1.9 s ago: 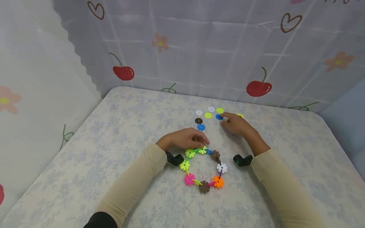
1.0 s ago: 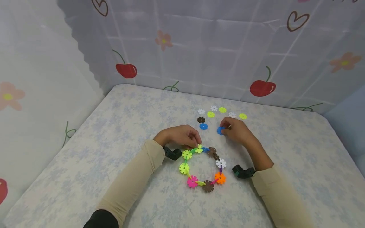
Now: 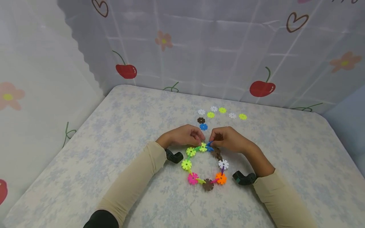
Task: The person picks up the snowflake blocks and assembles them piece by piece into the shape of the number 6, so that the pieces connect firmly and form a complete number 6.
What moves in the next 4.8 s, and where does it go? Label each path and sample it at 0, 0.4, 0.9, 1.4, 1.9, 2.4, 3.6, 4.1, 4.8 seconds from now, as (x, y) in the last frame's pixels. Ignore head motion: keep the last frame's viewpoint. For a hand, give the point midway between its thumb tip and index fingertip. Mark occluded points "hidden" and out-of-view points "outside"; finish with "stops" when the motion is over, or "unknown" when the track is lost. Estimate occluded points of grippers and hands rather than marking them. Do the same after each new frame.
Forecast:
yellow-green snowflake block: (243, 117) (243, 117) (243, 117) (240, 120) (237, 123) (218, 142) stops
right hand: (213, 144) (213, 146) (212, 147) (237, 115) (238, 123) (219, 139) (214, 140) (216, 136) (233, 122)

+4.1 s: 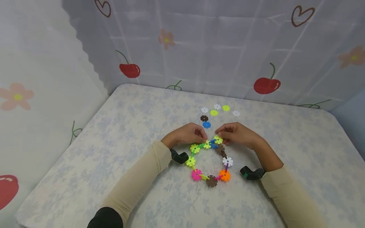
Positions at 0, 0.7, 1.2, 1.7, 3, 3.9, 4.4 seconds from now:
white snowflake block: (236, 113) (234, 119) (227, 136) (227, 137) (223, 136) stops
right hand: (219, 134) (237, 120) (229, 135) (230, 138) (224, 137) stops

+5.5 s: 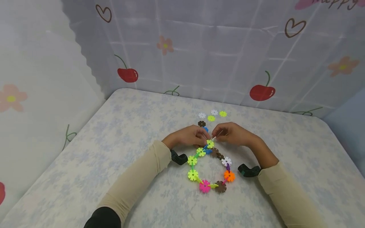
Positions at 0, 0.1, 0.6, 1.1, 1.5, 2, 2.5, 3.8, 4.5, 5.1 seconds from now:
yellow-green snowflake block: (223, 114) (223, 114) (225, 118) (222, 130) (217, 135) stops
right hand: (217, 137) (219, 130) (225, 119) (223, 128) (218, 133) (218, 135) (218, 135) (217, 135) (217, 135) (211, 129)

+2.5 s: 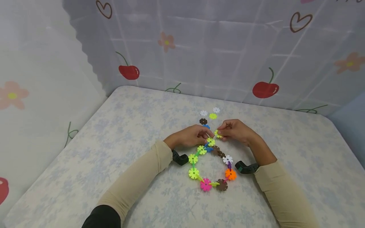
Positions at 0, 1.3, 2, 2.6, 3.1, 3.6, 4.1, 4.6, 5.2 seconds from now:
blue snowflake block: (206, 146) (207, 146) (207, 147) (207, 146) (205, 147) (204, 147) (202, 149) stops
yellow-green snowflake block: (211, 142) (212, 143) (212, 142) (211, 142) (209, 143) (208, 143) (205, 144) stops
white snowflake block: (214, 137) (215, 138) (215, 139) (215, 138) (213, 139) (211, 138) (209, 139) stops
yellow-green snowflake block: (218, 134) (218, 134) (218, 135) (219, 134) (217, 135) (214, 134) (212, 134) stops
blue snowflake block: (207, 127) (207, 127) (207, 127) (208, 128) (221, 128) (222, 135) (219, 135) (215, 134) (216, 135)
right hand: (220, 133) (219, 133) (219, 133) (212, 127) (221, 129) (225, 133) (222, 135) (218, 136) (218, 136)

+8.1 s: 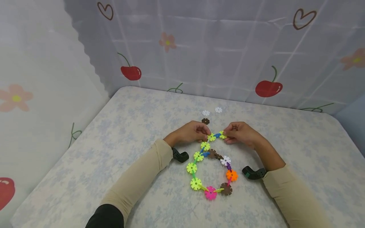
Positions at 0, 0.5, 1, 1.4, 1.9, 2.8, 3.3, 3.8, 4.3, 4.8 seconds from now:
white snowflake block: (218, 110) (218, 110) (218, 110) (218, 110) (218, 111) (229, 135) (227, 134) (226, 133) stops
right hand: (225, 134) (224, 133) (224, 132) (223, 115) (220, 111) (233, 135) (230, 136) (230, 137) stops

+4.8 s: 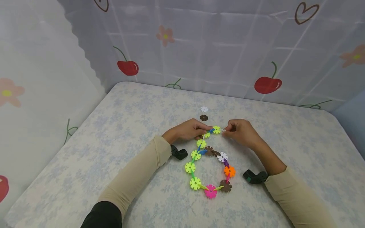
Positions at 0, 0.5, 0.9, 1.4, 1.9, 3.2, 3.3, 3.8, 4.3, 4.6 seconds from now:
brown snowflake block: (204, 118) (204, 118) (204, 118) (204, 118) (221, 122) (227, 130) (227, 129) (225, 131) (223, 132) (223, 133)
right hand: (227, 135) (225, 132) (222, 131) (208, 116) (223, 121) (230, 128) (231, 128) (229, 130) (227, 133) (227, 134)

